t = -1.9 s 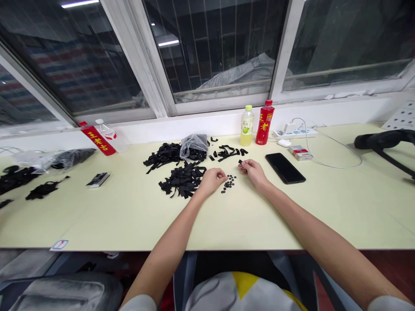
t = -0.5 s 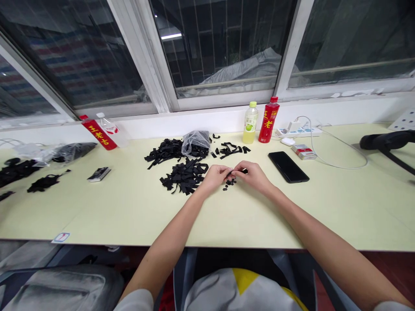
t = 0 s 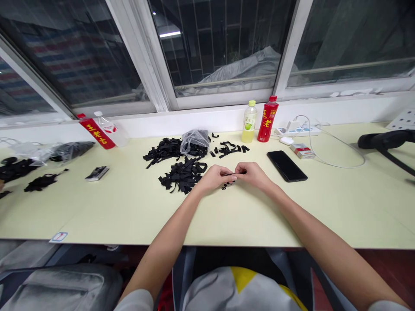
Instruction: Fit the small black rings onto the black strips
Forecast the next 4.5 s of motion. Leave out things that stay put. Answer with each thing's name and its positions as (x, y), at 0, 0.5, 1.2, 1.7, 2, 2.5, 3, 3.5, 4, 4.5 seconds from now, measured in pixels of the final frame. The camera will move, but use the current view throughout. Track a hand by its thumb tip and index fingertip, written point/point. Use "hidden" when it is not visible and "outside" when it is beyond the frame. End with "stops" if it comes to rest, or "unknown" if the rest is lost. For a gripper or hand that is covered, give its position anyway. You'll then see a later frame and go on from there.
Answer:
black fabric strip: (233, 174) (234, 169) (235, 165) (235, 165) (235, 166) (233, 165) (232, 169) (232, 170) (235, 168) (235, 167)
small black ring: (233, 175) (231, 171) (230, 168) (229, 168) (230, 169) (229, 167) (231, 169) stops
left hand: (241, 179)/(233, 183) (236, 173)/(231, 177) (235, 173)/(233, 172) (235, 172)/(232, 172) (236, 174)/(234, 175) (236, 169)/(227, 175) (237, 169)/(229, 175) (238, 171)/(230, 176) (237, 171)/(232, 173) (238, 172)/(234, 172)
right hand: (229, 177)/(237, 177) (231, 168)/(235, 169) (236, 161)/(239, 158) (235, 161)/(239, 158) (235, 161)/(239, 159) (233, 165)/(235, 162) (227, 170)/(233, 170) (230, 173)/(233, 174) (233, 166)/(233, 165) (234, 165)/(235, 163)

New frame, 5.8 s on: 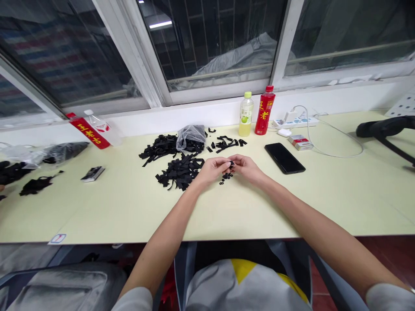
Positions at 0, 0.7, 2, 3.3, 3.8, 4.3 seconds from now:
right hand: (222, 166)/(226, 163) (236, 168)/(232, 171) (226, 161)/(232, 164) (225, 163)/(228, 162) (226, 166)/(230, 165) (229, 163)/(226, 160)

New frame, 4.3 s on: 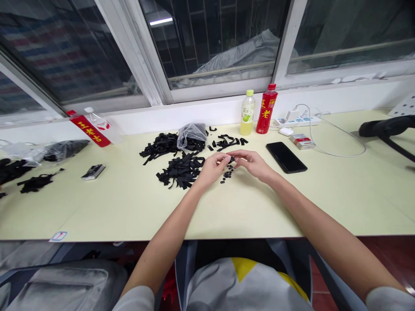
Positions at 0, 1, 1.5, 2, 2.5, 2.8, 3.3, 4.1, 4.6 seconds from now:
left hand: (233, 156)/(232, 161) (231, 157)/(228, 164) (233, 157)/(230, 166) (235, 160)/(230, 169) (234, 161)/(229, 170) (233, 159)/(231, 166) (232, 165)/(228, 173) (230, 167)/(226, 177) (232, 158)/(230, 166)
right hand: (230, 162)/(227, 159) (227, 164)/(232, 162) (228, 163)/(232, 163) (232, 168)/(236, 172) (232, 169)/(237, 173) (232, 165)/(236, 168) (231, 166)/(235, 171) (230, 166)/(234, 175) (236, 142)/(236, 158)

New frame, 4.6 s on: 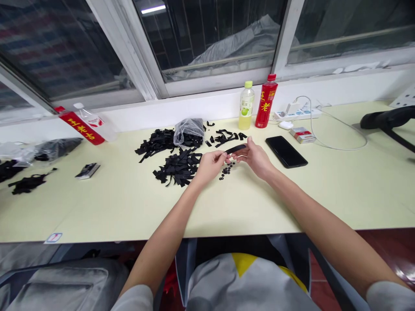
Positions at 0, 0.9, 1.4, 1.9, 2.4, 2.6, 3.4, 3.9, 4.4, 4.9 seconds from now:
black fabric strip: (235, 149) (230, 159) (229, 156) (229, 155) (228, 155) (227, 157) (230, 159) hidden hidden hidden
black fabric strip: (243, 136) (243, 136) (243, 136) (243, 136) (243, 136) (243, 136) (243, 136) (243, 136) (244, 142) (232, 150)
left hand: (231, 153)/(229, 162) (229, 156)/(227, 167) (229, 149)/(223, 164) (230, 149)/(224, 164) (230, 148)/(226, 163) (231, 150)/(228, 163) (238, 162)/(232, 165) (192, 152)/(193, 151) (204, 153)/(204, 146) (220, 155)/(222, 151)
right hand: (235, 137)/(235, 153) (225, 157)/(231, 158) (225, 155)/(230, 157) (221, 160)/(231, 156) (225, 156)/(229, 157) (224, 156)/(231, 157) (224, 160)/(229, 165) (239, 152)/(235, 149) (244, 148)/(240, 146) (236, 146)/(239, 151)

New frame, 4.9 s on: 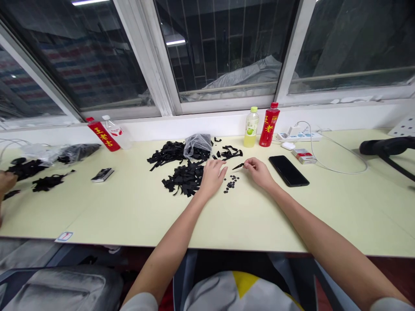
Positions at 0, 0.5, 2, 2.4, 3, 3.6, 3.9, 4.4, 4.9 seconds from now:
black fabric strip: (239, 166) (235, 168) (241, 165) (234, 174) (237, 172) (239, 171) (239, 171) (235, 168) (226, 166)
small black ring: hidden hidden (229, 176) (222, 169) (232, 174) (235, 173) (235, 173) (233, 168) (225, 165)
left hand: (226, 169)/(227, 165) (231, 172)/(232, 174) (229, 176)/(226, 179) (227, 165)/(222, 172) (238, 171)/(233, 179) (241, 173)/(234, 182) (241, 173)/(235, 181) (237, 170)/(232, 174) (229, 162)/(226, 168)
right hand: (241, 162)/(244, 166) (229, 172)/(231, 172) (238, 164)/(241, 167) (229, 173)/(233, 173) (229, 175)/(235, 174) (231, 173)/(235, 173) (232, 171)/(236, 171) (229, 172)/(234, 171) (230, 183)/(228, 185)

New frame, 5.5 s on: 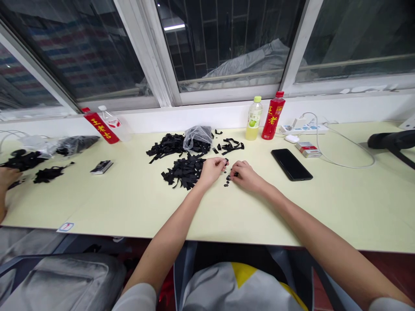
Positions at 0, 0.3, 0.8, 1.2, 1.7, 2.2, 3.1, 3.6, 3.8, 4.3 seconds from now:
small black ring: (233, 175) (233, 168) (236, 162) (234, 164) (233, 164) (234, 162) (234, 163) (234, 164) hidden hidden
left hand: (229, 160)/(227, 166) (231, 162)/(229, 169) (236, 164)/(233, 173) (237, 162)/(236, 168) (236, 162)/(235, 169) (236, 158)/(236, 165) (232, 161)/(233, 169) (235, 166)/(234, 168) (217, 162)/(218, 164) (222, 162)/(225, 161)
right hand: (232, 177)/(230, 180) (231, 169)/(233, 172) (229, 163)/(235, 166) (231, 163)/(226, 163) (231, 163)/(227, 164) (231, 160)/(226, 162) (232, 163)/(236, 165) (228, 163)/(233, 167) (235, 161)/(235, 164) (238, 164)/(232, 163)

